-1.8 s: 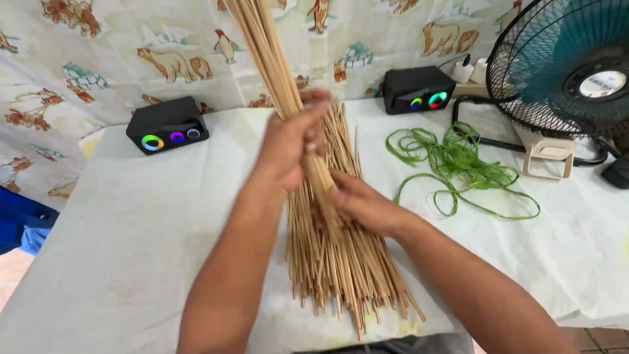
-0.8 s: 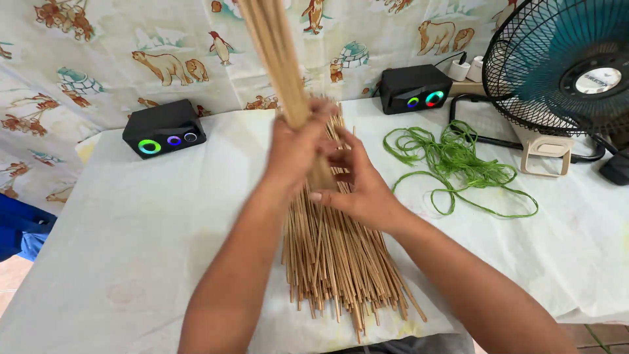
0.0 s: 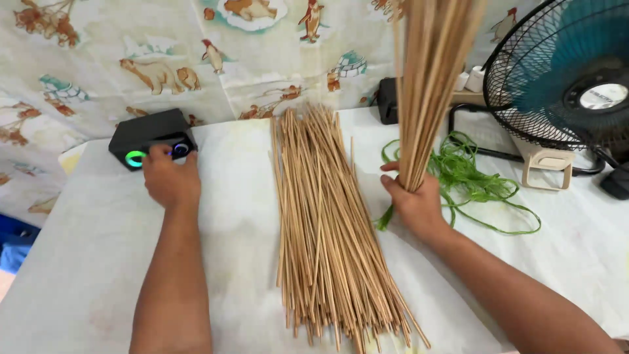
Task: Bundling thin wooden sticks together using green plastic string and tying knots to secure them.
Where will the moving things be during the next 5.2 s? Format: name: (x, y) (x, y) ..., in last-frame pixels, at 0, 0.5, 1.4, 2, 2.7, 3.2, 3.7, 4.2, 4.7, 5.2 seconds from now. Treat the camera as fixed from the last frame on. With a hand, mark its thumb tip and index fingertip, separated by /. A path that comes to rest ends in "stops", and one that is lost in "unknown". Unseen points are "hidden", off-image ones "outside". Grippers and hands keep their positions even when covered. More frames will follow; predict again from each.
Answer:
bundle of thin wooden sticks: (425, 93) (427, 96) (420, 100) (416, 102) (406, 103) (406, 105) (400, 101) (403, 98) (399, 101) (398, 105)
black speaker with colored lights: (152, 138) (153, 137) (154, 137) (177, 133) (198, 128) (194, 130) (191, 134) stops
left hand: (194, 157)/(169, 153) (183, 154)/(170, 154) (183, 146)/(171, 156) (168, 135)/(137, 151) (211, 129)/(209, 106) (217, 126)/(214, 114) (284, 150)/(284, 152) (243, 146)/(239, 141) (240, 157)/(220, 138) (282, 198)/(278, 166)
right hand: (388, 179)/(386, 168) (385, 180)/(382, 173) (384, 183)/(382, 176) stops

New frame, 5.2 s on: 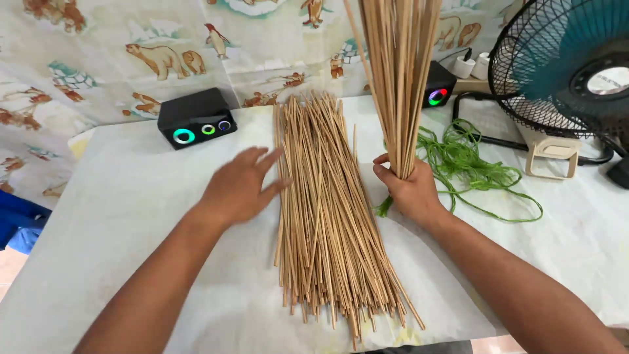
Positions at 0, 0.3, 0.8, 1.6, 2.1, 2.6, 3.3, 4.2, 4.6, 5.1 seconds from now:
bundle of thin wooden sticks: (399, 90) (404, 81) (319, 73) (260, 75) (287, 73) (318, 64) (322, 69) (226, 170) (239, 180) (222, 179)
length of green plastic string: (385, 206) (385, 206) (385, 206) (423, 191) (394, 204) (341, 212) (349, 205) (383, 182) (350, 138) (338, 159)
left hand: (282, 182)/(279, 151) (191, 176)/(189, 155) (385, 139)/(387, 146) (284, 137)/(288, 137) (333, 118)/(340, 120) (376, 98)/(383, 89) (359, 85)/(279, 75) (318, 154)/(321, 167) (327, 167)/(346, 168) (302, 150)/(315, 151)
right hand: (380, 169)/(378, 163) (382, 164)/(380, 157) (333, 203)/(333, 180) (417, 136)/(414, 131) (371, 159)/(367, 154) (333, 189)/(354, 210) (357, 176)/(365, 190) (380, 130)/(370, 115) (363, 149)/(361, 143) (351, 175)/(341, 173)

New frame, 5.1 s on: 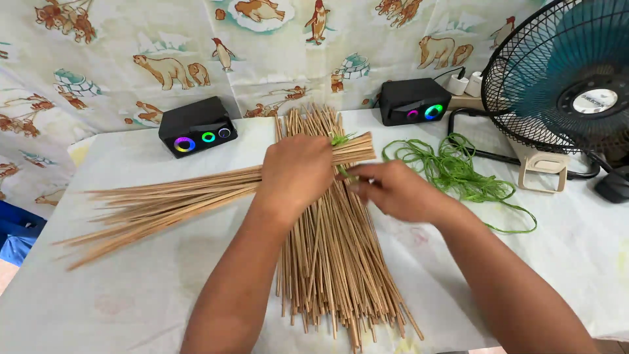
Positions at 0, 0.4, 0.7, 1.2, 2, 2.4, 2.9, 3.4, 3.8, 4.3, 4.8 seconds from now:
bundle of thin wooden sticks: (228, 187) (234, 181) (220, 186) (252, 194) (217, 196) (232, 192) (211, 201) (221, 197) (218, 191) (206, 199) (247, 193)
length of green plastic string: (342, 169) (374, 172) (345, 160) (383, 182) (361, 168) (383, 195) (350, 164) (372, 187) (370, 194) (350, 169) (383, 195)
left hand: (307, 160)/(319, 161) (345, 182)/(351, 188) (315, 160)/(321, 174) (343, 189)/(347, 204) (316, 174)/(325, 194) (345, 188)/(348, 203) (315, 166)/(320, 173) (352, 199)/(343, 196) (346, 196)/(349, 201) (303, 173)/(312, 191) (350, 193)/(356, 209)
right hand: (354, 185)/(345, 183) (379, 146)/(377, 145) (352, 200)/(345, 201) (376, 172)/(366, 173) (364, 205)/(356, 206) (393, 140)/(403, 143) (370, 213)/(368, 219) (373, 207)/(372, 207) (399, 218)/(391, 219) (358, 207)/(351, 215) (386, 181)/(384, 184)

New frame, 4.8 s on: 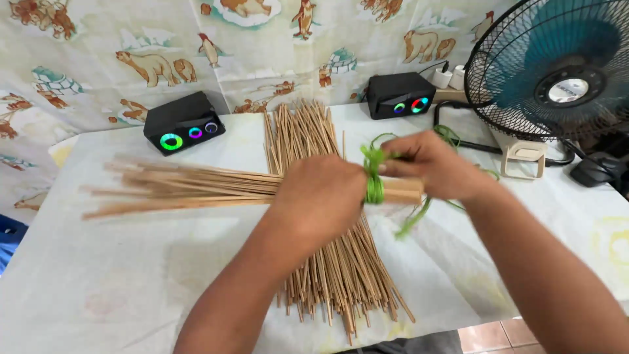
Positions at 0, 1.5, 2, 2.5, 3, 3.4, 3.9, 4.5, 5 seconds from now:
bundle of thin wooden sticks: (241, 187) (301, 212) (354, 223) (340, 231) (342, 237) (343, 238) (338, 236) stops
length of green plastic string: (374, 185) (388, 111) (364, 93) (340, 133) (331, 124) (327, 123) (325, 130) (335, 133) (336, 132)
left hand: (343, 183)/(349, 199) (388, 129)/(378, 124) (374, 102)/(367, 107) (329, 135)/(327, 138) (329, 134)/(325, 135) (331, 131)/(328, 135) (327, 135)/(326, 131) (324, 143)/(325, 131) (324, 137)/(334, 131)
right hand: (377, 171)/(374, 174) (435, 79)/(428, 96) (403, 57)/(397, 71) (358, 113)/(344, 126) (337, 127)/(336, 119) (341, 128)/(335, 125) (334, 142)/(330, 134) (331, 139)/(329, 133) (333, 132)/(330, 129)

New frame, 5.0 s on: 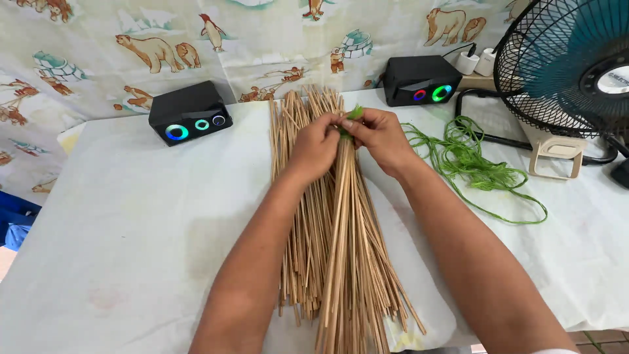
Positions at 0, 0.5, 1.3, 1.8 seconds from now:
left hand: (334, 130)/(344, 123) (348, 133)/(348, 128) (341, 129)/(346, 129) (335, 123)/(338, 125)
right hand: (344, 123)/(341, 121) (353, 114)/(353, 122) (354, 123)/(348, 109) (347, 125)/(344, 122)

